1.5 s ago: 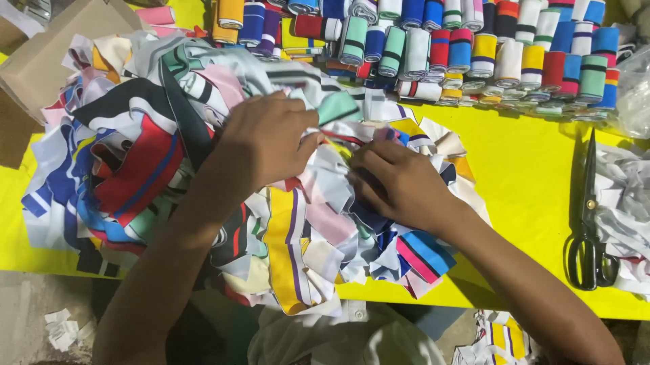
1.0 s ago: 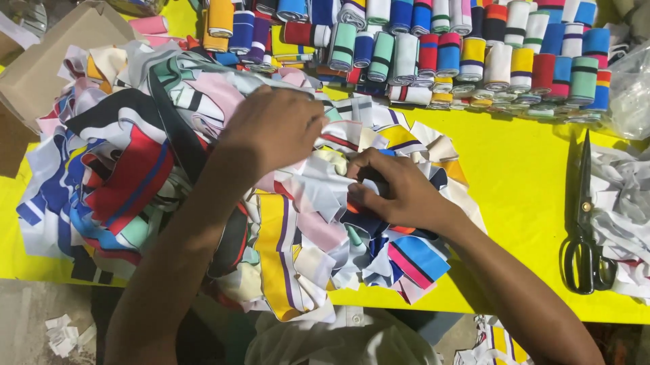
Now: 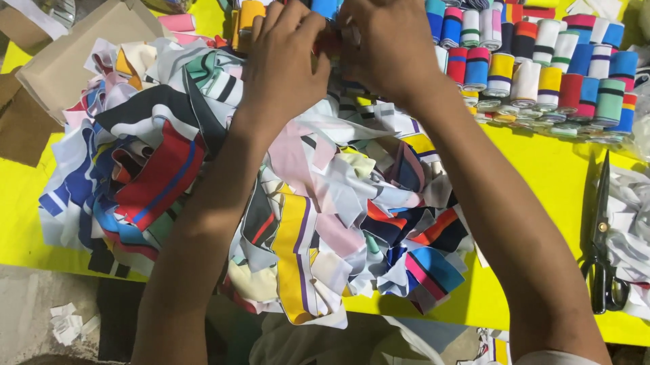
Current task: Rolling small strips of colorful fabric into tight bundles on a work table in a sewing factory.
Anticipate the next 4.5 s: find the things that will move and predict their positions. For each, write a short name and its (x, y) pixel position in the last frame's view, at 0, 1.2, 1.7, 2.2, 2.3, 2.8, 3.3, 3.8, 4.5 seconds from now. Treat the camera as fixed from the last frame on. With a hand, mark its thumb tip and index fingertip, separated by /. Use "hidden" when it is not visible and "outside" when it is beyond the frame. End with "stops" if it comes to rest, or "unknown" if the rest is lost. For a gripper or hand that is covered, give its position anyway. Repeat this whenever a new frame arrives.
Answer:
left hand: (327, 53)/(323, 32) (334, 64)/(338, 47) (336, 69)/(334, 40) (330, 53)/(332, 49) (334, 53)/(333, 48) (338, 60)/(337, 50) (345, 64)/(344, 50) (329, 54)/(347, 46) (343, 79)/(339, 64)
right hand: (332, 34)/(347, 32) (354, 33)/(355, 31) (350, 31)/(346, 14) (356, 20)/(356, 27) (352, 22)/(351, 32) (360, 22)/(354, 35) (354, 21)/(356, 22) (397, 54)/(390, 46) (421, 155)/(410, 148)

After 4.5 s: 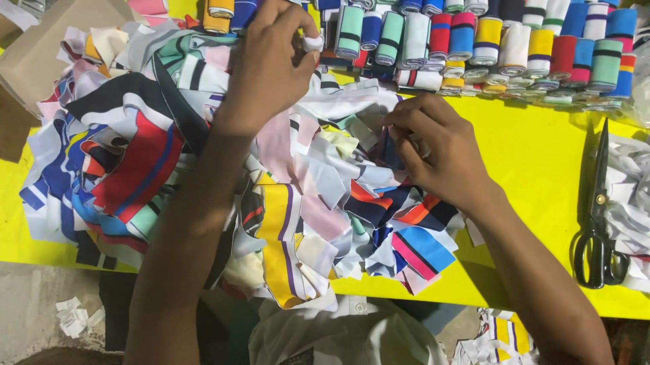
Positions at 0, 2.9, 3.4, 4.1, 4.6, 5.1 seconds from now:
blue and pink striped fabric strip: (391, 145) (392, 144) (392, 144) (387, 187) (512, 176) (465, 175)
red and white fabric roll: (310, 41) (324, 20) (327, 17) (344, 15) stops
left hand: (316, 55)/(310, 39) (321, 51)/(317, 27) (319, 49)/(323, 31) (351, 97)/(385, 99) (452, 183)/(455, 173) (465, 180)/(479, 139)

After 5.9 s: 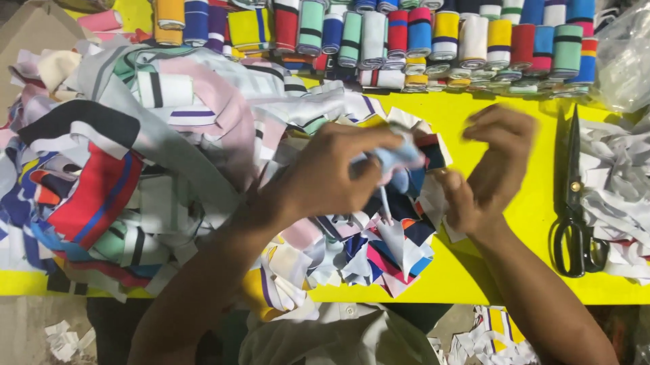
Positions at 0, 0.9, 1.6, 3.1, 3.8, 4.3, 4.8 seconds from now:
left hand: (380, 165)/(406, 148) (402, 157)/(403, 142) (371, 141)/(383, 123) (389, 143)/(392, 134) (388, 146)/(393, 139) (389, 144)/(395, 142) (389, 150)/(394, 140)
right hand: (450, 168)/(458, 141) (405, 178)/(415, 154) (407, 150)/(399, 133) (402, 153)/(402, 133) (405, 144)/(398, 137) stops

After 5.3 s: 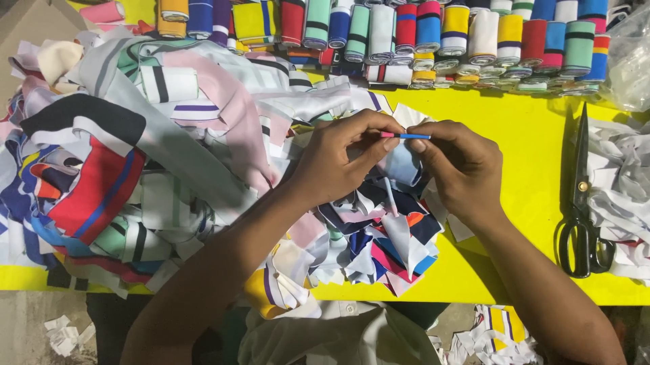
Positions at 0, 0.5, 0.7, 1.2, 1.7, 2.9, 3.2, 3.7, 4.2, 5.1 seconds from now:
left hand: (394, 141)/(403, 130) (384, 143)/(398, 137) (384, 150)/(402, 142) (390, 141)/(397, 123) (392, 143)/(400, 132) (381, 141)/(400, 138) (395, 149)/(406, 126) (397, 151)/(403, 132) (398, 150)/(401, 135) (380, 141)/(399, 141)
right hand: (415, 143)/(410, 128) (424, 145)/(413, 135) (435, 142)/(417, 135) (409, 146)/(407, 125) (415, 144)/(409, 130) (437, 154)/(416, 143) (415, 156)/(411, 139) (413, 146)/(409, 132) (413, 146)/(408, 132) (438, 157)/(412, 138)

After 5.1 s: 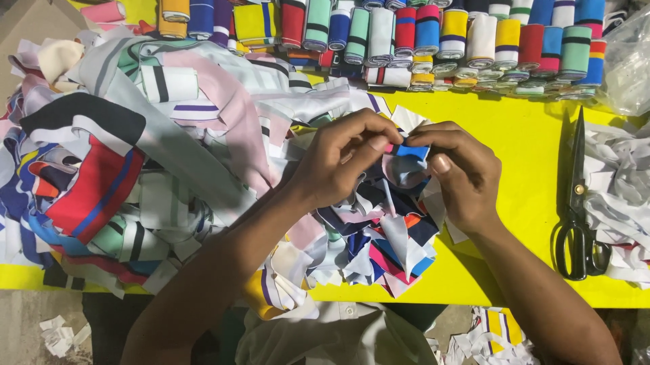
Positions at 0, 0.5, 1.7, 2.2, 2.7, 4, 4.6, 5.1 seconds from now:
blue and pink striped fabric strip: (407, 153) (405, 140) (407, 143) (408, 148) (403, 144) (408, 150) (413, 143) (409, 140)
left hand: (381, 141)/(400, 142) (398, 147)/(404, 127) (397, 148)/(403, 134) (384, 145)/(401, 141) (399, 154)/(403, 131) (413, 171)/(405, 115) (400, 156)/(405, 136) (390, 143)/(398, 131)
right hand: (438, 158)/(412, 139) (415, 147)/(410, 123) (412, 153)/(407, 134) (418, 152)/(411, 137) (417, 156)/(416, 136) (407, 155)/(399, 141) (415, 147)/(404, 129) (420, 149)/(413, 131)

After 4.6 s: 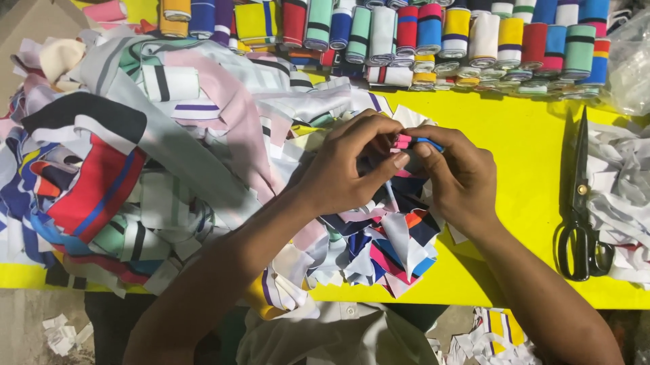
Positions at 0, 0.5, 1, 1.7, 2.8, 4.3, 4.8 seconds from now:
blue and pink striped fabric strip: (414, 143) (410, 140) (409, 145) (412, 141) (454, 133) (407, 151) (408, 149)
left hand: (402, 156)/(406, 136) (392, 143)/(399, 131) (386, 146)/(399, 136) (409, 170)/(403, 129) (395, 150)/(396, 134) (399, 159)/(406, 141) (390, 152)/(402, 142)
right hand: (416, 147)/(405, 128) (422, 149)/(414, 130) (432, 150)/(426, 134) (431, 149)/(438, 126) (508, 125)/(529, 120) (417, 160)/(418, 140) (422, 157)/(419, 139)

